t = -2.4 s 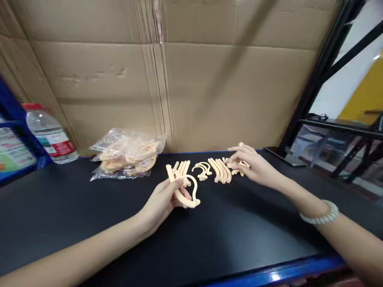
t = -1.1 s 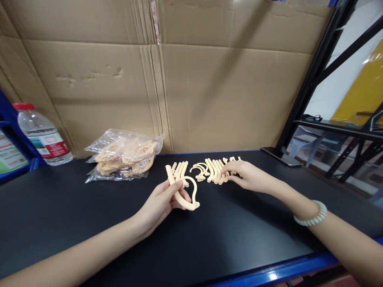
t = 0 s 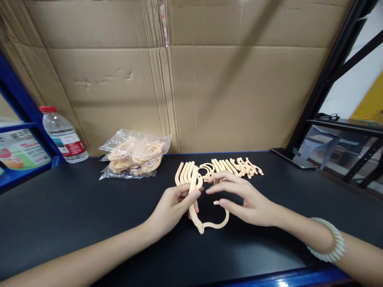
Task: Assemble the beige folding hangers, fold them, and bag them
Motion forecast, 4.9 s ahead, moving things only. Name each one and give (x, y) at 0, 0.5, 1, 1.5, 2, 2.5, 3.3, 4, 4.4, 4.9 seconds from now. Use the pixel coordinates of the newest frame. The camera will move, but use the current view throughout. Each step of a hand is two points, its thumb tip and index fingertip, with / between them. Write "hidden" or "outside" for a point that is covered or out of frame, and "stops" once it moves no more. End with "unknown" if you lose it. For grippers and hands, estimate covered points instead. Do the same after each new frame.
beige hanger arm: (192, 207) (191, 188) (200, 202) (201, 203) (175, 205) (184, 198) (197, 204) (185, 201) (181, 180) (177, 179)
beige hanger hook: (226, 217) (202, 216) (191, 228) (190, 232) (191, 208) (203, 189) (228, 187) (221, 191) (230, 184) (227, 179)
small beige hanger clip: hidden (218, 179) (224, 205) (222, 202) (245, 153) (243, 163) hidden hidden hidden hidden
left hand: (203, 191)/(200, 208) (197, 190)/(201, 189) (202, 205)/(201, 207) (200, 205)/(195, 213) (194, 183)/(193, 192) (187, 176)/(188, 183) (203, 209)/(207, 200) (205, 219)/(204, 229) (184, 191)/(192, 194) (176, 191)/(182, 188)
right hand: (221, 202)/(207, 196) (221, 181)/(218, 178) (213, 202)/(213, 213) (215, 208)/(224, 221) (245, 155)/(239, 153) (246, 164)/(233, 161) (216, 218)/(216, 212) (214, 227)/(216, 222) (221, 188)/(220, 190) (220, 181)/(213, 179)

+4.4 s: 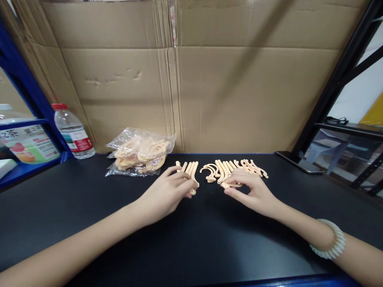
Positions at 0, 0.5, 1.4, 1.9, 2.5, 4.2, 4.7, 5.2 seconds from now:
beige hanger arm: (186, 179) (181, 178) (178, 172) (180, 166) (180, 160) (180, 163) stops
left hand: (188, 189)/(197, 193) (180, 189)/(186, 186) (197, 210)/(200, 183) (197, 198)/(199, 174) (198, 192)/(198, 168) (186, 178)/(187, 161) (182, 177)/(185, 165) (178, 176)/(183, 166)
right hand: (225, 188)/(225, 190) (224, 181)/(218, 179) (223, 192)/(220, 173) (230, 176)/(225, 157) (245, 161)/(240, 152) unknown

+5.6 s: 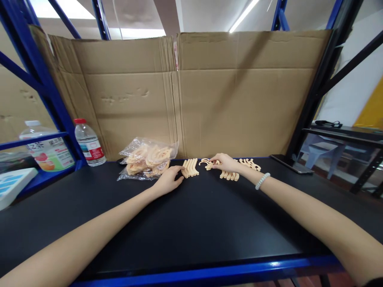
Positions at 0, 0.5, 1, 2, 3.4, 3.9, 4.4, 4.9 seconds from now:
beige hanger arm: (184, 169) (183, 169) (182, 168) (197, 176) (191, 187) (193, 190) (192, 184) (190, 182)
left hand: (182, 177)/(186, 170) (182, 177)/(186, 172) (182, 176)/(186, 176) (201, 183)/(202, 184) (207, 190)/(197, 190) (210, 192)/(199, 193) (207, 187)/(195, 183) (208, 187)/(196, 180)
right hand: (212, 167)/(208, 164) (211, 166)/(208, 164) (212, 166)/(211, 167) (218, 172)/(216, 176) (213, 183)/(215, 188) (210, 186)/(217, 190) (210, 186)/(216, 188) (214, 177)/(210, 180)

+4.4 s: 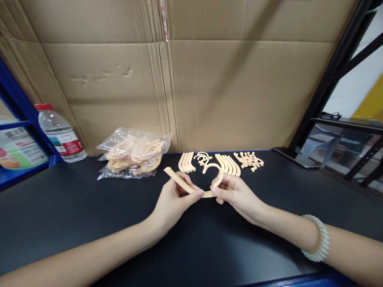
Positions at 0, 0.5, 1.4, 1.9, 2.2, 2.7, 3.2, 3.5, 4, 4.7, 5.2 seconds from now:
beige hanger arm: (186, 187) (183, 184) (181, 182) (180, 180) (181, 181) (181, 181) (180, 181) (182, 181) (179, 184) (180, 174) (182, 182)
beige hanger hook: (219, 170) (210, 169) (207, 168) (206, 169) (204, 172) (212, 181) (211, 171) (210, 168) (186, 174) (193, 170) (202, 168)
beige hanger arm: (220, 163) (220, 163) (221, 165) (215, 163) (224, 167) (219, 169) (225, 170) (224, 169) (222, 169) (224, 185) (226, 189)
left hand: (205, 191)/(190, 185) (206, 191)/(191, 181) (203, 189)/(190, 180) (204, 191)/(191, 181) (205, 194)/(192, 182) (207, 194)/(191, 186) (205, 192)/(189, 185) (204, 191)/(190, 185) (207, 193)/(189, 188) (191, 175)/(187, 173) (189, 175)/(181, 161)
right hand: (209, 190)/(216, 192) (213, 178)/(209, 180) (230, 158)/(226, 159) (220, 174)/(220, 171) (214, 184)/(213, 182) (211, 190)/(210, 187) (212, 187)/(211, 185) (211, 188)/(208, 187) (209, 188)/(210, 187) (229, 190)/(227, 184) (233, 191)/(232, 189)

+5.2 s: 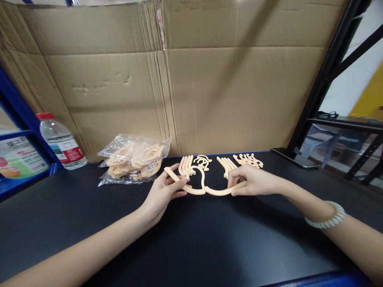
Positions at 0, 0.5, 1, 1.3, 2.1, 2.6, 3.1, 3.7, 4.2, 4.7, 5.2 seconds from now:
beige hanger arm: (183, 186) (192, 189) stops
beige hanger hook: (202, 171) (215, 178) (211, 174) (211, 170) (211, 171) stops
beige hanger arm: (226, 192) (229, 193) (230, 190) (232, 183) stops
left hand: (189, 179)/(181, 165) (186, 190)/(192, 181) (187, 191)/(190, 192) (185, 188)/(189, 189) (179, 189)/(178, 190) (178, 190)/(179, 189) (179, 190)/(179, 189) (179, 180)/(179, 184) (178, 179)/(180, 179) (178, 177)/(184, 171) (177, 178)/(184, 173)
right hand: (233, 194)/(232, 192) (241, 192)/(236, 189) (246, 188)/(247, 189) (248, 182)/(248, 183) (250, 184)/(251, 184) (231, 199)/(214, 194) outside outside/(249, 272) outside (216, 175)/(214, 177) (208, 166)/(210, 162)

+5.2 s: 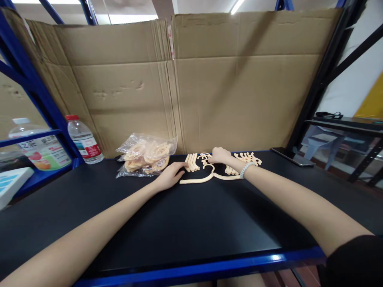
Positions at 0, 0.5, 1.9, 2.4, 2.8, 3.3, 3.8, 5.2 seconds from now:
beige hanger arm: (186, 163) (183, 163) (191, 181) (192, 186) (192, 190) (192, 189) (192, 180) (190, 175)
beige hanger hook: (208, 158) (216, 148) (222, 176) (219, 170) (219, 169) (220, 170) (224, 169) (209, 167)
left hand: (183, 172)/(189, 167) (185, 171)/(188, 173) (211, 189)/(199, 188) (212, 192)/(200, 194) (213, 193)/(201, 198) (214, 195)/(201, 198) (211, 186)/(200, 185) (212, 189)/(206, 182)
right hand: (210, 162)/(212, 159) (217, 151)/(223, 154) (217, 181)/(217, 184) (214, 188)/(216, 190) (214, 188)/(218, 189) (213, 189)/(218, 189) (213, 186)/(219, 188) (226, 165)/(223, 169)

